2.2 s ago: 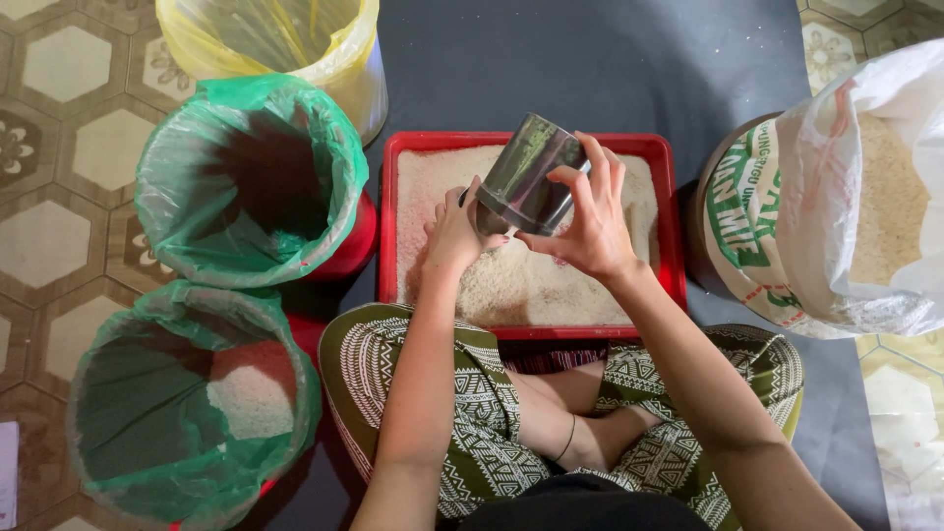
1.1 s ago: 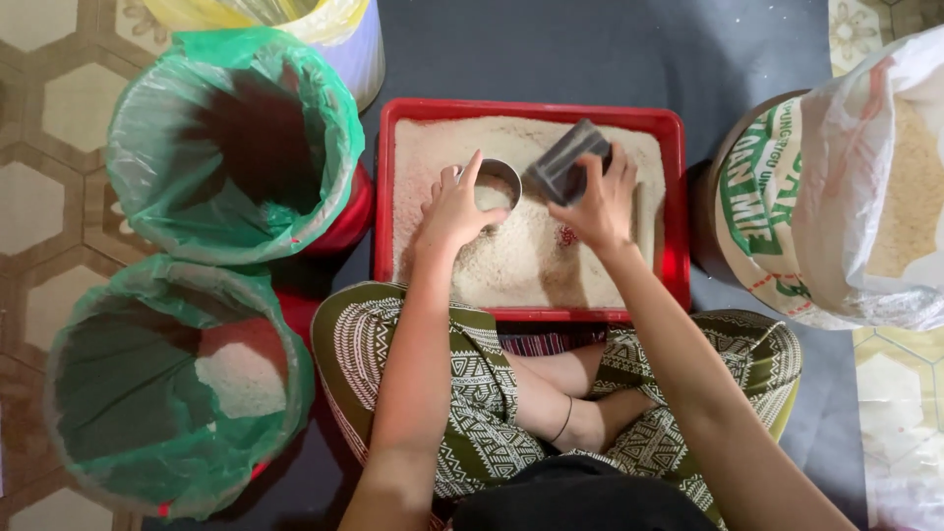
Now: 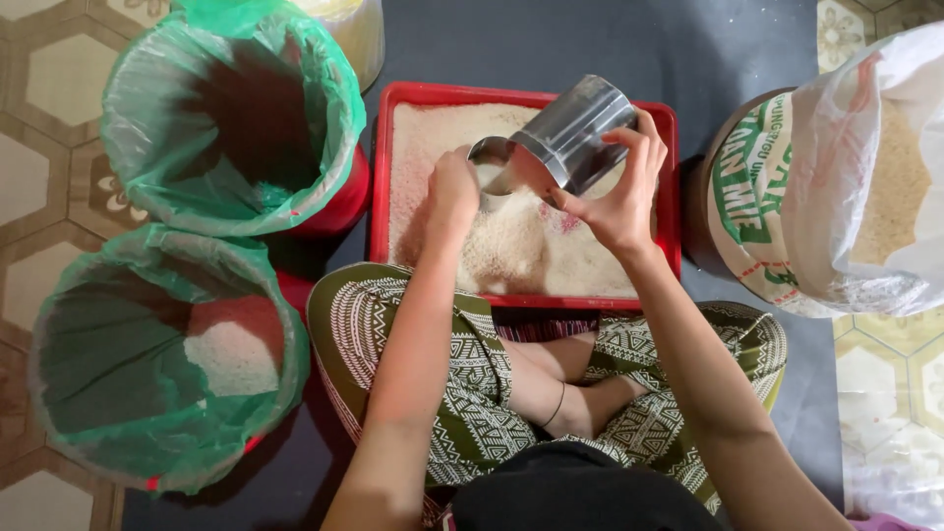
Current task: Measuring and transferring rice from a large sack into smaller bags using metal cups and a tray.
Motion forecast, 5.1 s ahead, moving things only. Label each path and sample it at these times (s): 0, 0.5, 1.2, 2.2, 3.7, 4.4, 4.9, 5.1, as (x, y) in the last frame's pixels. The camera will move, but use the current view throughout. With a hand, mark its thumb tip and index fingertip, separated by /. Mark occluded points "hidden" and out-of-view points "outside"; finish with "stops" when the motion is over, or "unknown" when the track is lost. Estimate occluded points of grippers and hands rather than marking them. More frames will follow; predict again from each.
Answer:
small shiny steel measuring cup: (491, 173) (491, 173) (491, 173) (491, 173) (485, 178) (469, 112) (360, 60) (337, 63)
large dark steel scooping cup: (575, 136) (557, 134) (547, 143) (602, 163) (595, 183) stops
wooden leveling stick: hidden hidden hidden hidden (529, 186) (545, 236) stops
left hand: (465, 163)/(474, 151) (462, 156)/(463, 140) (467, 151)/(465, 137) (468, 148)/(463, 135) (479, 215)/(457, 143) (512, 125)/(414, 66) (368, 57)/(296, 46) (336, 65)/(278, 57)
right hand: (540, 187)/(606, 136) (533, 194)/(584, 139) (534, 203)/(572, 146) (590, 175)/(644, 154) (514, 217)/(539, 215) (554, 263)/(572, 249) (567, 263)/(580, 255) (572, 261)/(582, 254)

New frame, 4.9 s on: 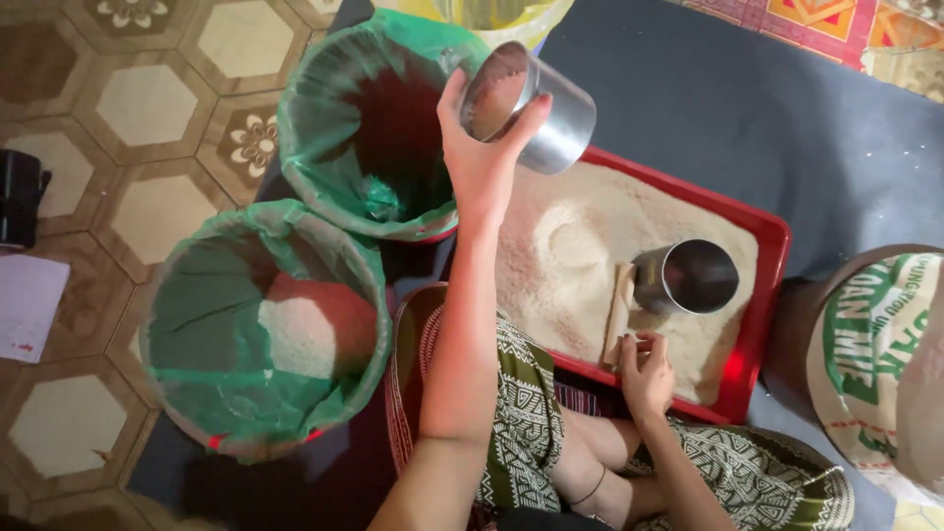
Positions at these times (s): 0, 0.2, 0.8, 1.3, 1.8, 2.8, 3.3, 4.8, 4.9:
small shiny steel measuring cup: (528, 109) (510, 106) (499, 117) (427, 209) (347, 254) (327, 255) (309, 270) (290, 287) (286, 291)
left hand: (538, 109)/(465, 77) (506, 108)/(445, 82) (510, 130)/(433, 87) (432, 234)/(341, 197) (328, 277)/(281, 272) (317, 293)/(287, 288) (289, 301)/(279, 290) (249, 341)/(266, 309) (235, 346)/(259, 312)
right hand: (627, 341)/(641, 337) (632, 341)/(643, 337) (630, 336)/(641, 335) (631, 332)/(644, 332) (631, 320)/(646, 320) (632, 323)/(646, 323) stops

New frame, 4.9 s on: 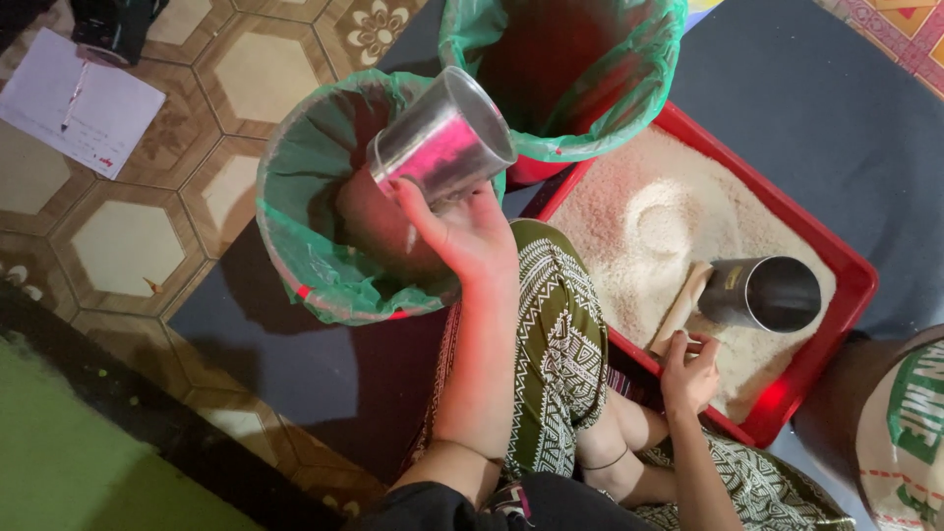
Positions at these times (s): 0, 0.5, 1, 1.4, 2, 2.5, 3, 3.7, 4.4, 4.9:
small shiny steel measuring cup: (441, 139) (428, 140) (419, 142) (479, 115) (684, 208) (683, 204) (629, 197) (718, 231) (709, 227) (710, 226)
large dark steel scooping cup: (761, 294) (761, 294) (761, 294) (761, 294) (749, 292) (775, 267) (784, 235) (761, 285) (851, 240) (824, 221)
left hand: (383, 171)/(402, 155) (369, 180)/(386, 162) (353, 162)/(367, 153) (438, 155)/(406, 107) (704, 228)/(683, 190) (686, 197)/(664, 203) (649, 187)/(636, 192) (728, 223)/(697, 203) (710, 250)/(708, 228) (660, 199)/(641, 181)
right hand: (680, 334)/(691, 339) (681, 334)/(691, 339) (681, 336)/(691, 338) (674, 329)/(687, 333) (752, 301)/(757, 321) (792, 262)/(809, 275) (730, 232)/(806, 219) (739, 277)/(788, 280) (798, 254)/(892, 228) (760, 248)/(849, 208)

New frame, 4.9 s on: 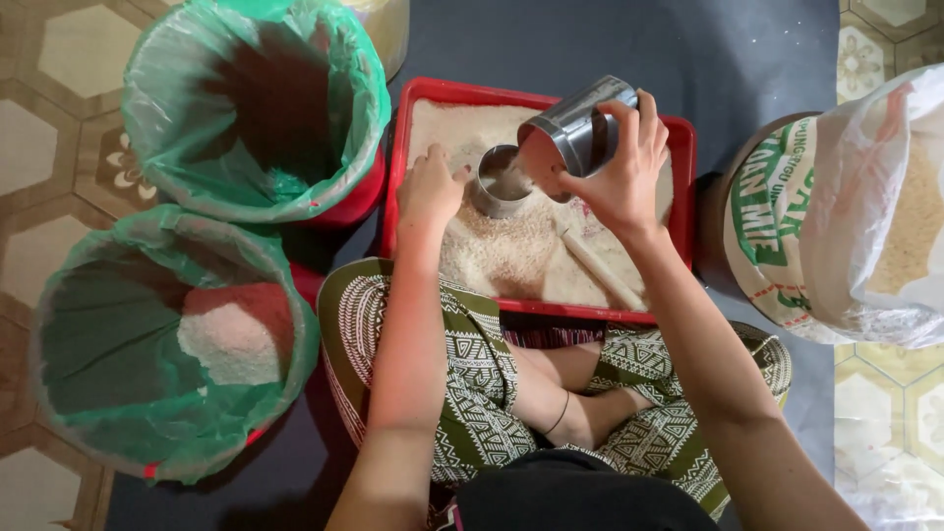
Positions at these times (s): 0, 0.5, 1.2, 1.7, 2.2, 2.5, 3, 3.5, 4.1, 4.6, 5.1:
large dark steel scooping cup: (578, 134) (581, 120) (570, 123) (558, 136) (568, 106) (571, 100) (575, 98) (576, 96) (574, 100) (606, 115) (655, 217)
left hand: (463, 168)/(441, 157) (481, 182)/(485, 161) (471, 155)/(459, 148) (470, 157)/(459, 148) (470, 156)/(463, 150) (470, 156)/(462, 151) (470, 157)/(460, 149) (468, 157)/(461, 150) (470, 157)/(461, 150) (569, 226)/(580, 211) (603, 272)/(602, 273)
right hand: (559, 175)/(600, 105) (557, 169)/(601, 97) (546, 177)/(589, 106) (538, 193)/(575, 123) (542, 160)/(581, 93) (549, 151)/(584, 87) (550, 153)/(586, 88) (553, 150)/(587, 87) (552, 151)/(583, 90) (584, 159)/(609, 106) (624, 254)/(661, 204)

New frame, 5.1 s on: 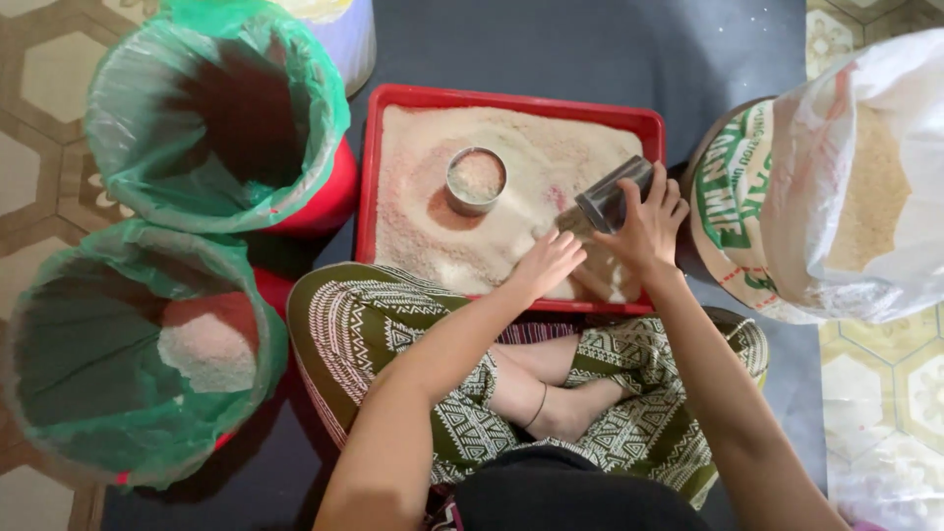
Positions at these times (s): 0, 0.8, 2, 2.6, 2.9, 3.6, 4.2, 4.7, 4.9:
small shiny steel measuring cup: (475, 181) (475, 181) (475, 181) (501, 169) (497, 163) (308, 166) (219, 237) stops
large dark steel scooping cup: (617, 196) (546, 225) (590, 154) (631, 206) (626, 220) (613, 245) stops
wooden leveling stick: (586, 283) (459, 149) (498, 200) (553, 231) stops
left hand: (575, 255)/(574, 256) (484, 162)/(455, 154) (533, 198)/(493, 172) (521, 199)/(486, 127) (514, 197)/(476, 132) (304, 227)/(154, 226) (156, 337)/(89, 357) (150, 354)/(129, 343) (155, 353)/(113, 347)
right hand: (593, 236)/(623, 183) (521, 256)/(554, 205) (560, 198)/(595, 147) (649, 210)/(675, 214) (648, 237)/(667, 237) (594, 273)/(620, 269) stops

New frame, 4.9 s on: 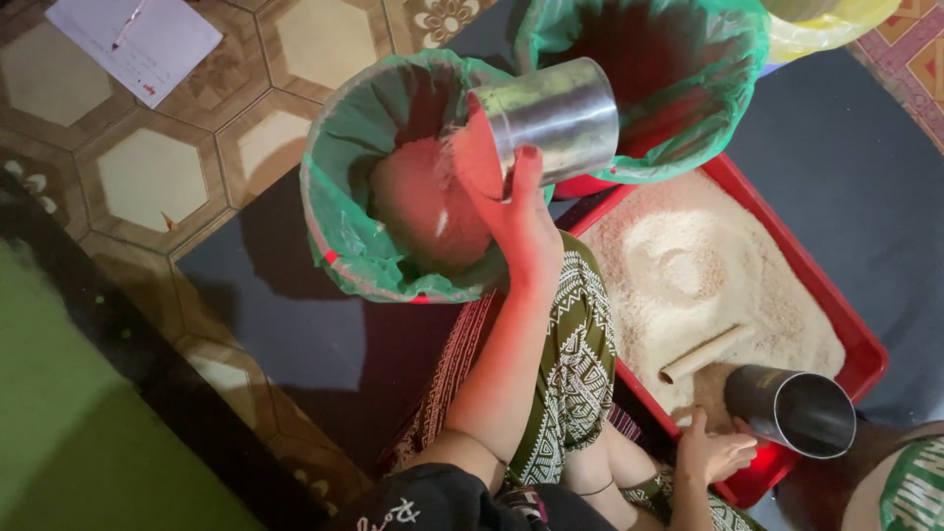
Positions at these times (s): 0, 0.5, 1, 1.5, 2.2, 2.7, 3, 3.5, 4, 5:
small shiny steel measuring cup: (543, 127) (540, 129) (537, 125) (557, 133) (523, 131) (499, 128) (494, 129) (485, 128) (481, 118) (705, 195)
left hand: (531, 161)/(476, 128) (523, 165)/(498, 135) (516, 168)/(505, 147) (535, 172)/(520, 134) (498, 176)/(497, 129) (472, 176)/(463, 134) (463, 178)/(455, 136) (449, 183)/(442, 130) (444, 177)/(437, 125) (719, 211)/(674, 143)
right hand: (702, 410)/(735, 426) (698, 410)/(734, 428) (698, 411)/(731, 429) (698, 410)/(731, 425) (699, 410)/(731, 425) (699, 411)/(733, 430) (699, 410)/(733, 427) (698, 412)/(732, 427) (694, 406)/(729, 421) (681, 403)/(719, 420)

